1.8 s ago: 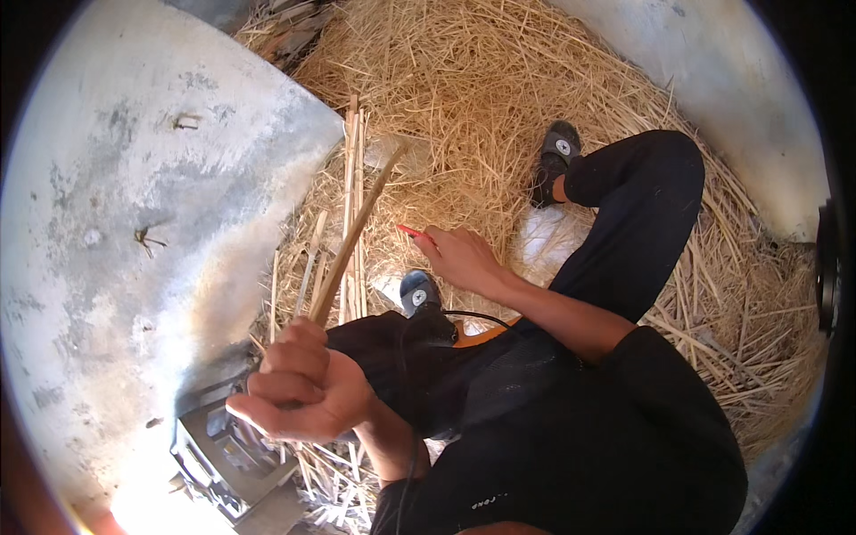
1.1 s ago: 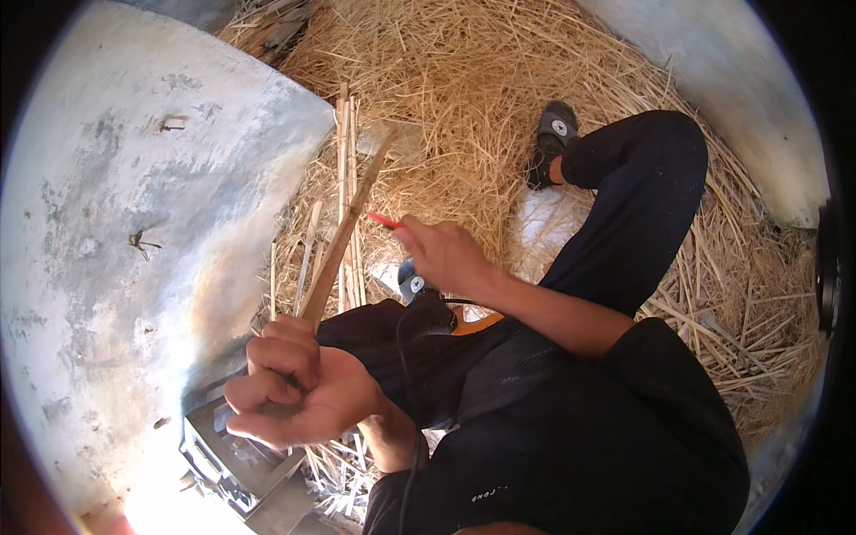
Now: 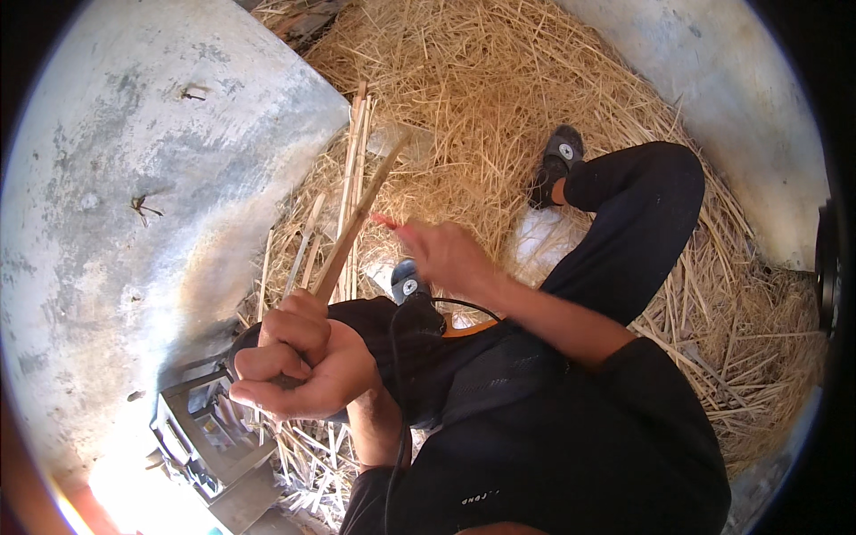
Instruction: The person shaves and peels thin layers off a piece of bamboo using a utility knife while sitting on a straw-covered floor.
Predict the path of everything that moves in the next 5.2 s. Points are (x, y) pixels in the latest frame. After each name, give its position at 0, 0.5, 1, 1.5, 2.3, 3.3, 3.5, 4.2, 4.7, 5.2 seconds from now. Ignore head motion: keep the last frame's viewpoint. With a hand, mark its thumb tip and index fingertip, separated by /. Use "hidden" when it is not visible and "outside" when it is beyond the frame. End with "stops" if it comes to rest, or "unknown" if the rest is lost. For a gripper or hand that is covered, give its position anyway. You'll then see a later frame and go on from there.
long bamboo strip: (357, 218) (352, 230) (361, 228) (368, 235) (379, 225) (327, 176) (303, 166) (307, 172) (304, 180) (329, 181)
red utility knife: (389, 223) (400, 212) (365, 253) (407, 221) (424, 225) (404, 140) (400, 191) (337, 172) (348, 190) (358, 201)
left hand: (224, 384)/(292, 365) (211, 385)/(276, 370) (240, 375)/(305, 376) (331, 413)/(348, 394) (376, 416)/(358, 395) (115, 218)/(160, 244) (105, 207)/(135, 228) (110, 251)/(162, 274) (121, 268)/(188, 281) (163, 288)/(237, 301)
right hand: (399, 239)/(413, 240) (404, 224)/(421, 229) (383, 264)/(395, 260) (415, 239)/(430, 247) (437, 235)/(450, 244) (408, 151)/(418, 171) (396, 185)/(409, 198) (356, 192)/(362, 208) (357, 204)/(378, 214) (381, 212)/(394, 234)

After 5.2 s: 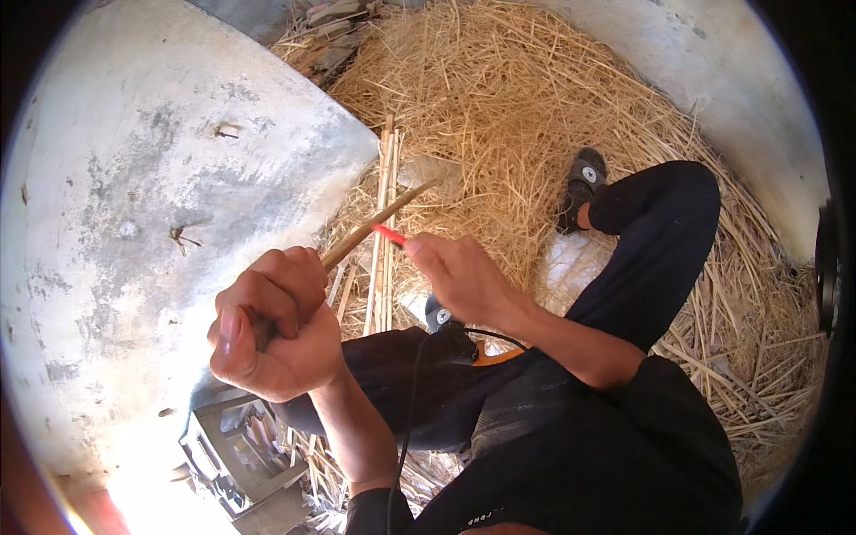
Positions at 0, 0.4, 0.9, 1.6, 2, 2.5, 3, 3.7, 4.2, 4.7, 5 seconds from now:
long bamboo strip: (368, 229) (382, 239) (377, 254) (380, 256) (380, 257) (378, 266) (369, 264) (358, 274) (369, 274) stops
red utility knife: (393, 237) (403, 254) (412, 256) (399, 271) (407, 254) (430, 225) (423, 229) (409, 218) (394, 243) (434, 244) (402, 288)
left hand: (221, 320)/(286, 331) (262, 351)/(322, 355) (265, 390)/(317, 383) (260, 392)/(310, 386) (262, 383)/(310, 384) (266, 391)/(319, 390) (252, 379)/(302, 383) (247, 379)/(293, 377) (261, 374)/(312, 378) (253, 374)/(307, 376) (249, 378)/(306, 379)
right hand: (415, 247)/(427, 267) (425, 263)/(439, 278) (427, 268)/(441, 278) (419, 277)/(431, 284) (423, 259)/(435, 267) (439, 233)/(455, 245) (436, 216)/(439, 250) (423, 225)/(443, 231) (411, 255)/(423, 256) (440, 250)/(456, 256) (419, 306)/(412, 281)

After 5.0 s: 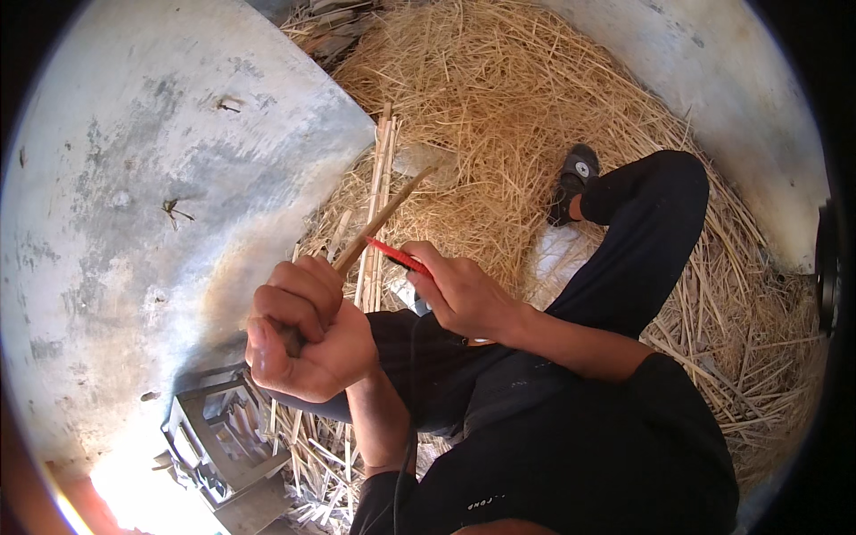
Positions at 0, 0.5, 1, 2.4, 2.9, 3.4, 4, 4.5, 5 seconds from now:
long bamboo strip: (376, 223) (374, 228) (369, 214) (393, 211) (391, 214) (379, 211) (372, 233) (364, 249) (365, 242)
red utility knife: (399, 258) (423, 233) (413, 239) (418, 220) (415, 239) (432, 222) (399, 280) (421, 236) (408, 237)
left hand: (246, 328)/(305, 335) (223, 339)/(303, 335) (270, 326)/(319, 331) (303, 343)/(337, 342) (300, 334)/(337, 337) (258, 322)/(310, 330) (235, 332)/(297, 339) (230, 337)/(303, 340) (215, 327)/(279, 337)
right hand: (415, 277)/(409, 253) (437, 253)/(439, 242) (434, 258)/(431, 247) (435, 241)/(439, 239) (435, 239)/(433, 236) (444, 233)/(446, 233) (420, 286)/(420, 275) (437, 251)/(446, 250) (422, 251)/(431, 249)

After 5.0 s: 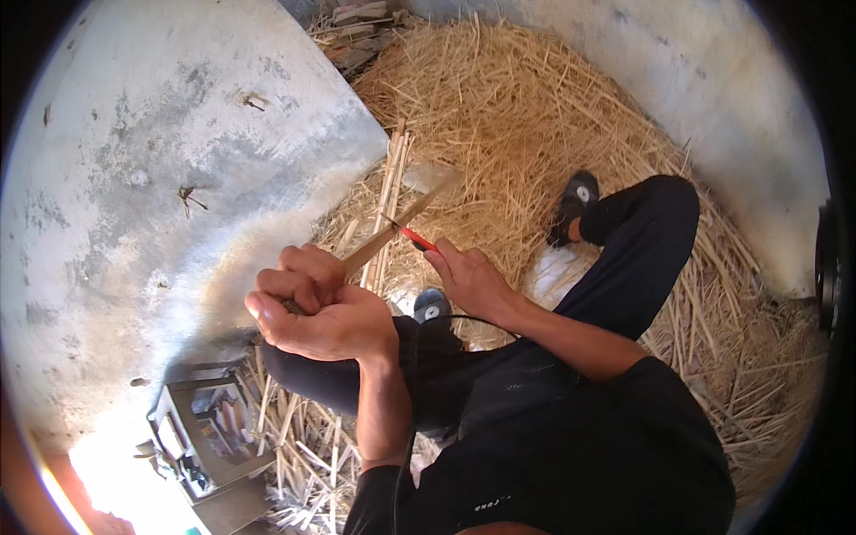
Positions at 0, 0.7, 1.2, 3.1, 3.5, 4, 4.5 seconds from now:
long bamboo strip: (392, 227) (411, 227) (406, 224) (447, 217) (428, 218) (425, 214) (430, 207)
red utility knife: (419, 241) (433, 236) (438, 226) (466, 233) (443, 227) (413, 246) (453, 245)
left hand: (244, 289)/(302, 307) (255, 292)/(307, 311) (273, 303)/(314, 322) (379, 343)/(360, 334) (316, 317)/(332, 323) (283, 286)/(323, 307) (304, 277)/(335, 298)
right hand: (431, 254)/(439, 253) (440, 248)/(452, 250) (444, 248)/(454, 255) (462, 245)/(471, 252) (453, 248)/(460, 256) (426, 259)/(433, 258) (458, 251)/(466, 252)

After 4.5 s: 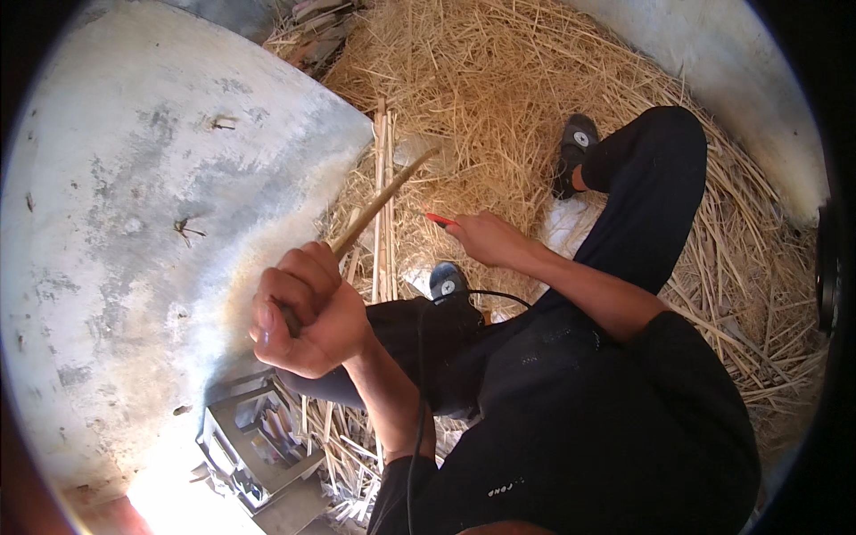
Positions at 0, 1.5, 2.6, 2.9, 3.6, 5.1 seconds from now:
long bamboo strip: (376, 205) (374, 197) (354, 198) (373, 200) (359, 210) (356, 216)
red utility knife: (443, 222) (442, 209) (413, 211) (418, 205) (388, 234) (391, 211)
left hand: (262, 308)/(303, 317) (260, 305)/(298, 321) (297, 299)/(324, 304) (266, 305)/(302, 320) (242, 317)/(277, 321) (248, 316)/(287, 324)
right hand: (449, 228)/(458, 227) (447, 220)/(448, 211) (428, 225)/(440, 234) (427, 218)/(437, 223) (401, 244)/(415, 243) (404, 213)/(416, 214)

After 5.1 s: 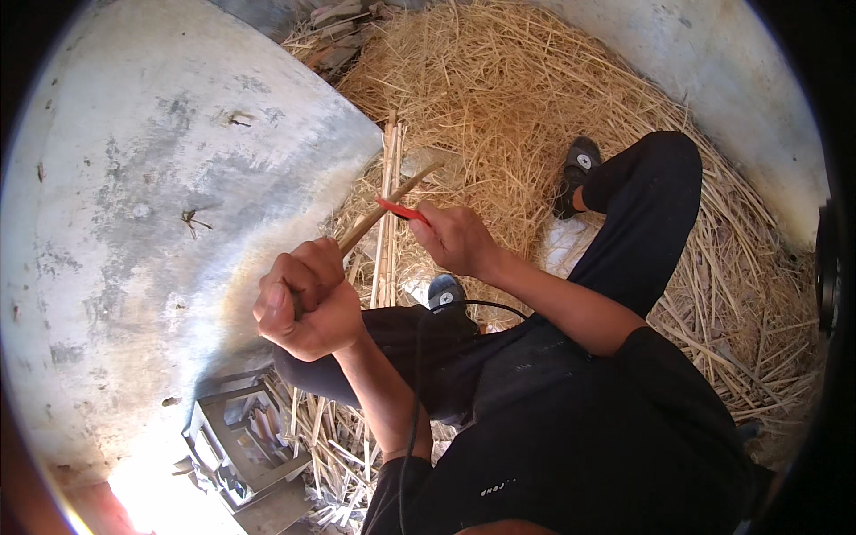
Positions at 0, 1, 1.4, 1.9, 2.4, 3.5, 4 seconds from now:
long bamboo strip: (383, 207) (380, 211) (372, 218) (372, 213) (367, 217) (378, 208) (384, 201)
red utility knife: (405, 213) (419, 188) (414, 191) (445, 183) (399, 169) (403, 161) (433, 153)
left hand: (266, 292)/(301, 306) (270, 275)/(308, 296) (275, 278)/(313, 296) (271, 280)/(306, 299) (264, 281)/(300, 300) (274, 281)/(308, 299) (275, 274)/(308, 294)
right hand: (418, 215)/(428, 218) (427, 201)/(437, 217) (422, 203)/(435, 223) (453, 192)/(462, 204) (409, 189)/(417, 196) (415, 176)/(427, 195) (444, 160)/(442, 197)

